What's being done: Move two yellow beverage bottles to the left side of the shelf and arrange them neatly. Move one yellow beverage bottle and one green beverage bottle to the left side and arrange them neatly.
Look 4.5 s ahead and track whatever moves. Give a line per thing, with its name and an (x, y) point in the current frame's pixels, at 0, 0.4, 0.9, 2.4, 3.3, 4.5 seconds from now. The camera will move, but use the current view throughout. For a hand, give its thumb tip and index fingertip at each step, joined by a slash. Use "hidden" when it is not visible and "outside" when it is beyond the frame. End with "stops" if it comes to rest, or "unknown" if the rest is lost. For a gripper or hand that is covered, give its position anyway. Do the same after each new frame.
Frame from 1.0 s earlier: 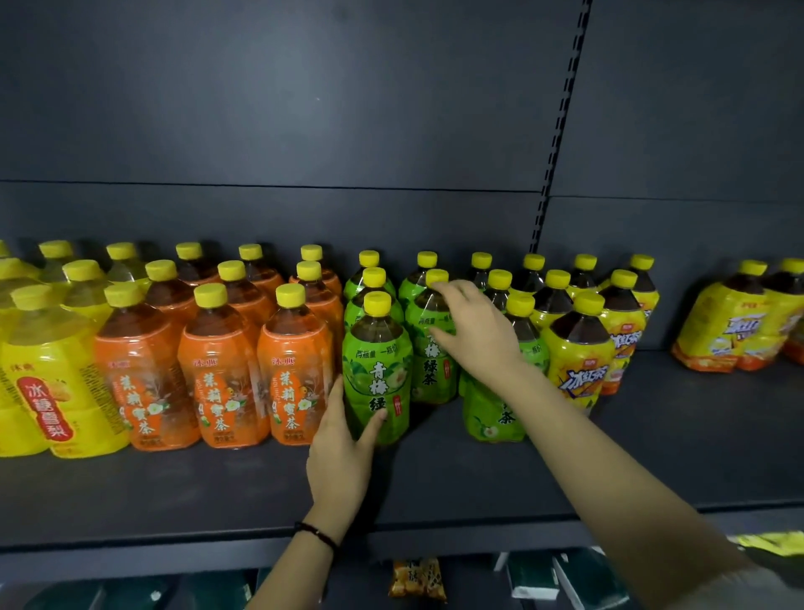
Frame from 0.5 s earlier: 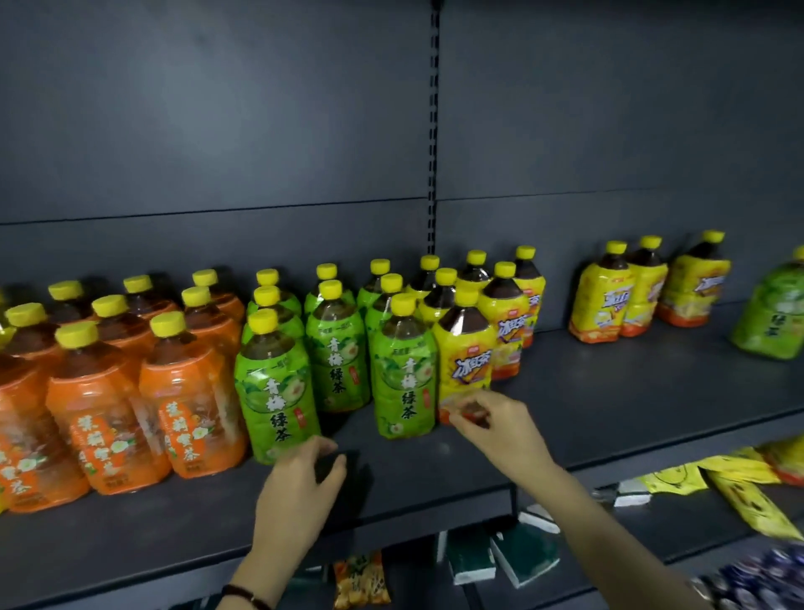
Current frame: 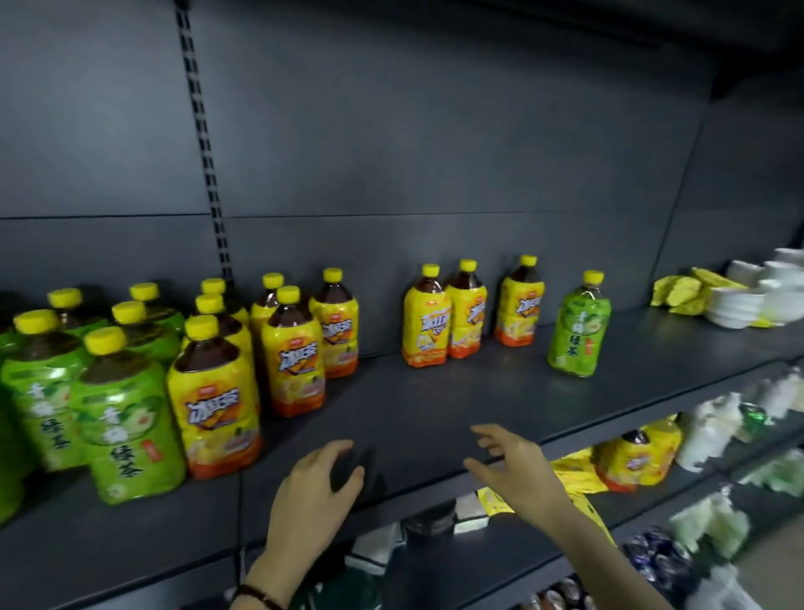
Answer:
yellow iced tea bottle with ICE label: (426, 319) (426, 319) (426, 319) (348, 388) (293, 382) (295, 381)
yellow iced tea bottle: (466, 312) (466, 312) (466, 312) (422, 355) (348, 343) (346, 324)
left hand: (362, 458)/(353, 430) (431, 397)/(413, 373) (444, 327)/(400, 308) (379, 394)/(317, 383) (285, 402)/(179, 398) (429, 407)/(413, 403)
right hand: (464, 459)/(470, 422) (507, 401)/(511, 377) (481, 324)/(492, 310) (420, 361)/(427, 335) (340, 351)/(366, 323) (458, 361)/(460, 350)

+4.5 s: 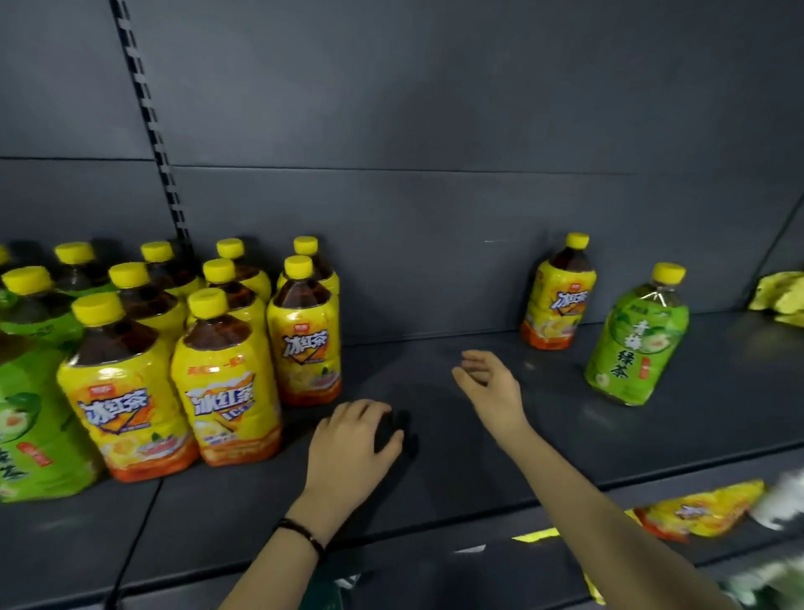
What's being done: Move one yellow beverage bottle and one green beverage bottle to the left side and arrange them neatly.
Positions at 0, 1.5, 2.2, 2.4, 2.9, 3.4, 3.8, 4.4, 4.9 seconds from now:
yellow iced tea bottle: (559, 294) (404, 353) (311, 369) stops
green plum tea bottle: (638, 338) (638, 338) (638, 338) (638, 338) (638, 338) (643, 337) (531, 372) (267, 480) outside
left hand: (399, 432)/(387, 419) (238, 393)/(190, 378) (221, 393)/(78, 367) (216, 399)/(77, 369) (422, 473)/(403, 463) (424, 465)/(394, 449) (416, 451)/(400, 453) (285, 496)/(240, 419) outside
right hand: (454, 370)/(462, 354) (401, 356)/(412, 329) (294, 383)/(329, 345) (299, 391)/(334, 352) (547, 400)/(560, 387) (615, 357)/(660, 349) (523, 409)/(543, 368) (322, 455)/(335, 411) (296, 382)/(350, 352)

